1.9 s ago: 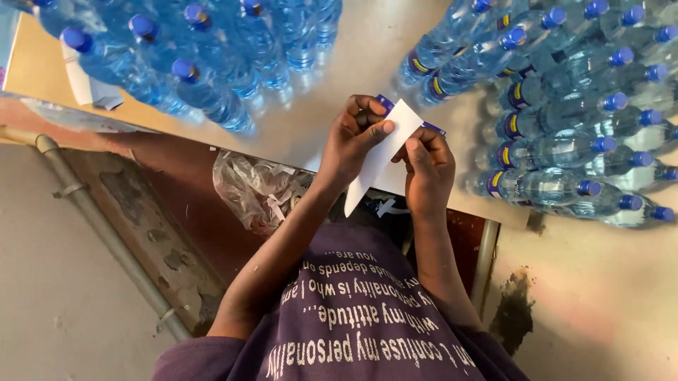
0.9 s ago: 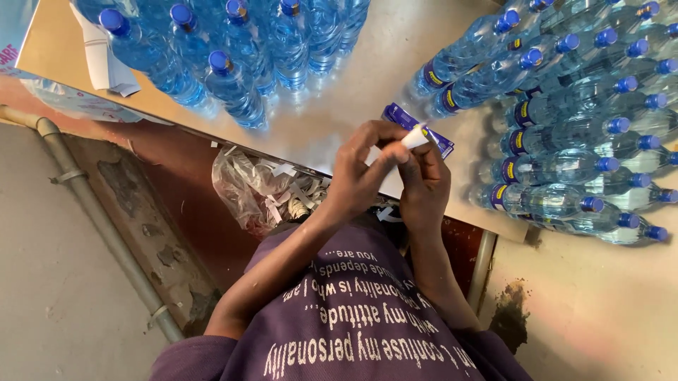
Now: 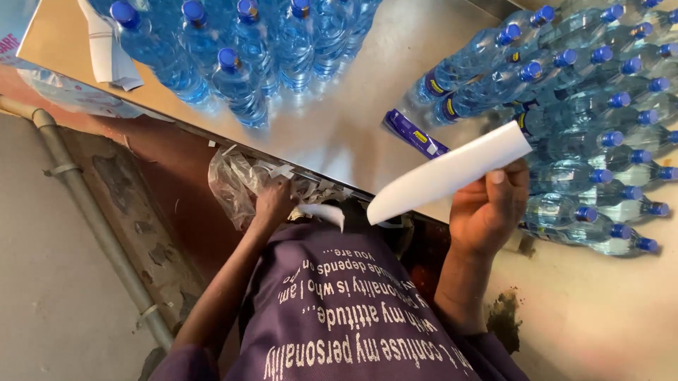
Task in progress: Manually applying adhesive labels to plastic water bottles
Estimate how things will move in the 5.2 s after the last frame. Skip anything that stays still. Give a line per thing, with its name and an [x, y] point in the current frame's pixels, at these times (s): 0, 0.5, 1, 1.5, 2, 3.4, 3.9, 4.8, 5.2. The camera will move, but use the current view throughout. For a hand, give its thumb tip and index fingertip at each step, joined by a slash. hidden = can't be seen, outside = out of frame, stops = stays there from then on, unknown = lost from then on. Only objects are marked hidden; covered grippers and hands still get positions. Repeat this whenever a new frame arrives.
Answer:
clear water bottle with blue cap: [242, 93] [242, 93] [242, 93] [242, 93] [242, 93] [241, 88] [349, 148] [365, 135] [365, 135]
purple adhesive label: [450, 173] [389, 176] [342, 134] [352, 183] [376, 187] [351, 196] [342, 187] [345, 168] [345, 167]
left hand: [302, 195]/[291, 185] [395, 167]/[393, 159] [391, 176]/[385, 168] [382, 172]/[371, 165] [365, 167]/[358, 158] [270, 95]/[222, 88] [356, 161]/[330, 156] [326, 161]/[324, 173] [329, 163]/[327, 167]
right hand: [494, 170]/[495, 166] [403, 180]/[397, 172] [407, 172]/[403, 166] [389, 175]/[391, 165] [411, 161]/[402, 169] [400, 186]/[395, 192] [384, 179]/[378, 182] [379, 157]/[376, 177] [380, 157]/[375, 175]

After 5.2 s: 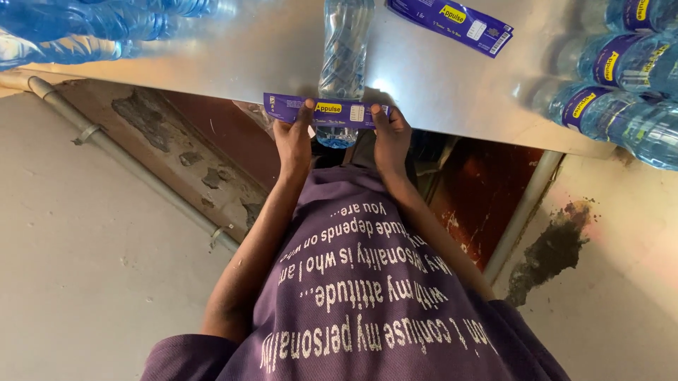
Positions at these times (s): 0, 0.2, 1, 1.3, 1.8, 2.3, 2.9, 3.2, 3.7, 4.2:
clear water bottle with blue cap: [343, 61] [343, 61] [321, 65] [317, 66] [322, 73] [347, 92] [372, 88] outside outside outside
purple adhesive label: [327, 111] [327, 111] [318, 110] [315, 107] [315, 109] [332, 139] hidden hidden hidden hidden
purple adhesive label: hidden hidden hidden hidden hidden hidden hidden hidden [434, 17] [463, 76]
left hand: [308, 104]/[311, 106] [310, 102]/[310, 106] [300, 105]/[309, 108] [300, 112]/[310, 116] [302, 108]/[299, 114] [309, 133]/[297, 107] [387, 103]/[352, 36] outside outside outside
right hand: [367, 95]/[367, 120] [367, 95]/[366, 117] [348, 88]/[341, 87] [327, 105]/[331, 92] [317, 52]/[332, 42] [368, 84]/[347, 40] [340, 116]/[384, 33] [502, 30]/[518, 21] [486, 40]/[489, 35] [535, 59]/[521, 54]

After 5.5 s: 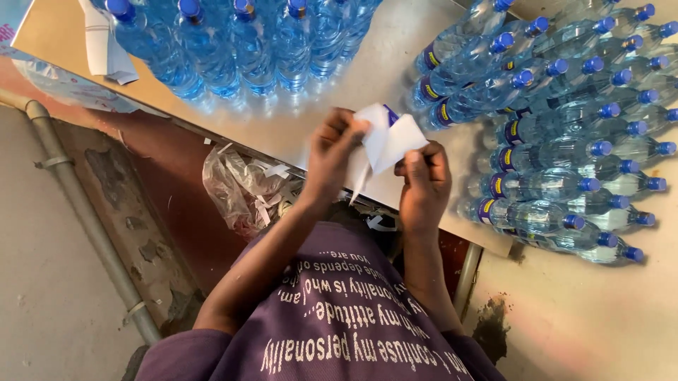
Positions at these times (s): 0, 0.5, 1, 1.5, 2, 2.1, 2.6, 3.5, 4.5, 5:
clear water bottle with blue cap: [254, 53] [254, 53] [254, 53] [254, 53] [254, 53] [254, 53] [254, 53] [254, 53] [258, 52] [299, 124]
purple adhesive label: [390, 146] [439, 153] [380, 169] [350, 161] [279, 139] [312, 154] [336, 164] [358, 161] [412, 117] [415, 129]
left hand: [361, 123]/[354, 127] [264, 161]/[267, 155] [386, 168]/[387, 156] [330, 138]/[329, 133] [306, 132]/[273, 92] [327, 145]/[298, 96] [340, 160]/[324, 133] [350, 148]/[356, 153] [278, 58]/[231, 38] [319, 137]/[284, 109]
right hand: [414, 152]/[412, 157] [461, 165]/[460, 170] [396, 169]/[388, 168] [408, 156]/[396, 159] [333, 194]/[335, 185] [334, 173]/[336, 148] [347, 152]/[349, 147] [367, 153]/[363, 149] [433, 188]/[427, 165] [435, 175]/[448, 165]

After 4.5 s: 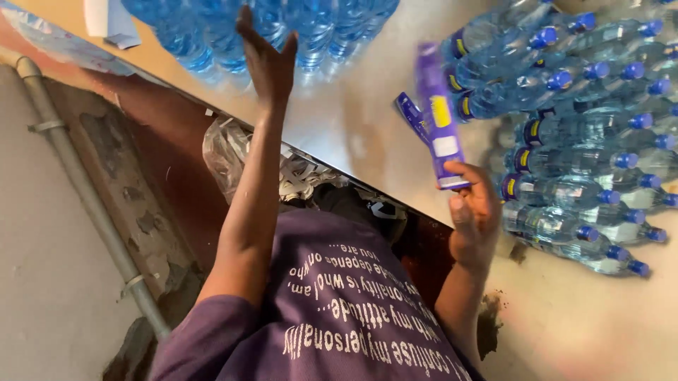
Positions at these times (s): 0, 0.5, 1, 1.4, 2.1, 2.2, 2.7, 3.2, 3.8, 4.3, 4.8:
clear water bottle with blue cap: [271, 26] [311, 110] [366, 117] [364, 118] [364, 118] [364, 118] [360, 119] [337, 132] [336, 133] [357, 125] [398, 112]
purple adhesive label: [440, 116] [437, 126] [369, 135] [346, 152] [344, 150] [344, 149] [340, 150] [322, 164] [319, 161] [336, 167] [358, 165]
left hand: [291, 34]/[242, 8] [331, 125]/[295, 91] [365, 156]/[351, 118] [339, 133]/[341, 135] [332, 140]/[330, 144] [333, 139]/[331, 144] [332, 135]/[333, 141] [305, 161]/[310, 163] [309, 146]/[306, 157] [323, 141]/[324, 141] [382, 181]/[358, 123]
right hand: [455, 196]/[450, 169] [454, 177]/[468, 167] [400, 164]/[402, 156] [377, 169]/[377, 163] [383, 154]/[374, 164] [382, 155]/[373, 164] [371, 151]/[364, 157] [356, 148]/[345, 150] [349, 124]/[351, 127] [371, 117]/[344, 108] [367, 138]/[397, 95]

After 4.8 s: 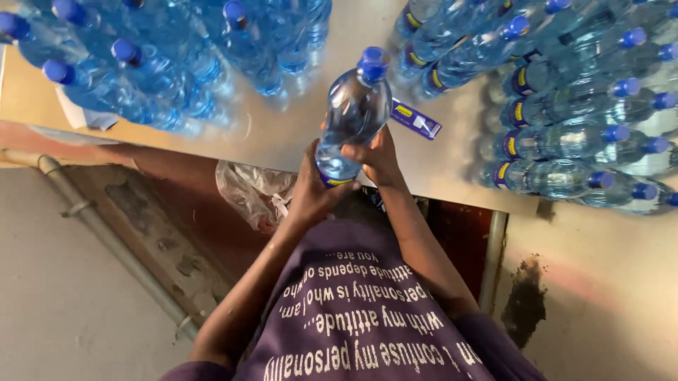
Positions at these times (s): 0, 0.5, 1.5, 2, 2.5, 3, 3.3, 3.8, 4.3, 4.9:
clear water bottle with blue cap: [353, 119] [383, 62] [403, 17] stops
purple adhesive label: [335, 178] [352, 133] [386, 45] stops
purple adhesive label: hidden hidden [414, 148] [416, 149] [407, 137] [395, 133] [389, 136] [421, 136] [344, 174] [326, 168]
white backing paper strip: hidden hidden hidden hidden hidden hidden [384, 103] [291, 159] hidden hidden
left hand: [362, 187]/[324, 137] [389, 89]/[368, 53] [399, 76]/[374, 35] [434, 125]/[430, 128] [420, 105]/[417, 101] [414, 115]/[408, 111] [380, 107]/[376, 111] [264, 177]/[256, 183] [340, 182]/[336, 162] [304, 160]/[306, 154]
right hand: [333, 152]/[352, 100] [399, 100]/[421, 72] [461, 135]/[454, 131] [450, 123]/[451, 115] [433, 123]/[429, 119] [410, 115]/[406, 122] [402, 123]/[396, 128] [454, 131]/[450, 130] [360, 168]/[360, 166] [382, 153]/[368, 152]

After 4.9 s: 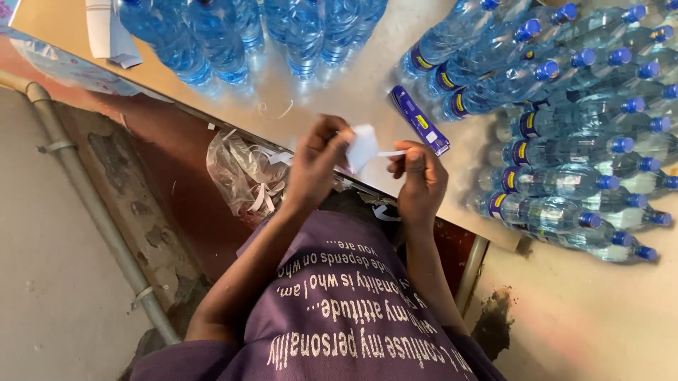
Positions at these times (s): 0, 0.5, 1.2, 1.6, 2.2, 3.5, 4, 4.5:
clear water bottle with blue cap: [301, 37] [301, 37] [301, 37] [301, 37] [301, 37] [308, 44] [336, 113] [353, 123]
purple adhesive label: [360, 150] [238, 88] [351, 161] [358, 156] [356, 169] [418, 111] [418, 126] [350, 152]
white backing paper strip: [392, 155] [327, 201] hidden hidden hidden hidden hidden hidden
left hand: [347, 135]/[347, 131] [239, 102]/[229, 90] [342, 149]/[339, 137] [346, 153]/[350, 147] [345, 155]/[352, 154] [327, 48]/[285, 12] [354, 114]/[328, 105] [357, 184]/[345, 161]
right hand: [416, 149]/[398, 147] [338, 204]/[346, 190] [360, 141]/[355, 138] [356, 151]/[357, 146] [363, 157]/[359, 155] [438, 188]/[441, 164] [462, 166]/[463, 164] [389, 161]/[389, 162]

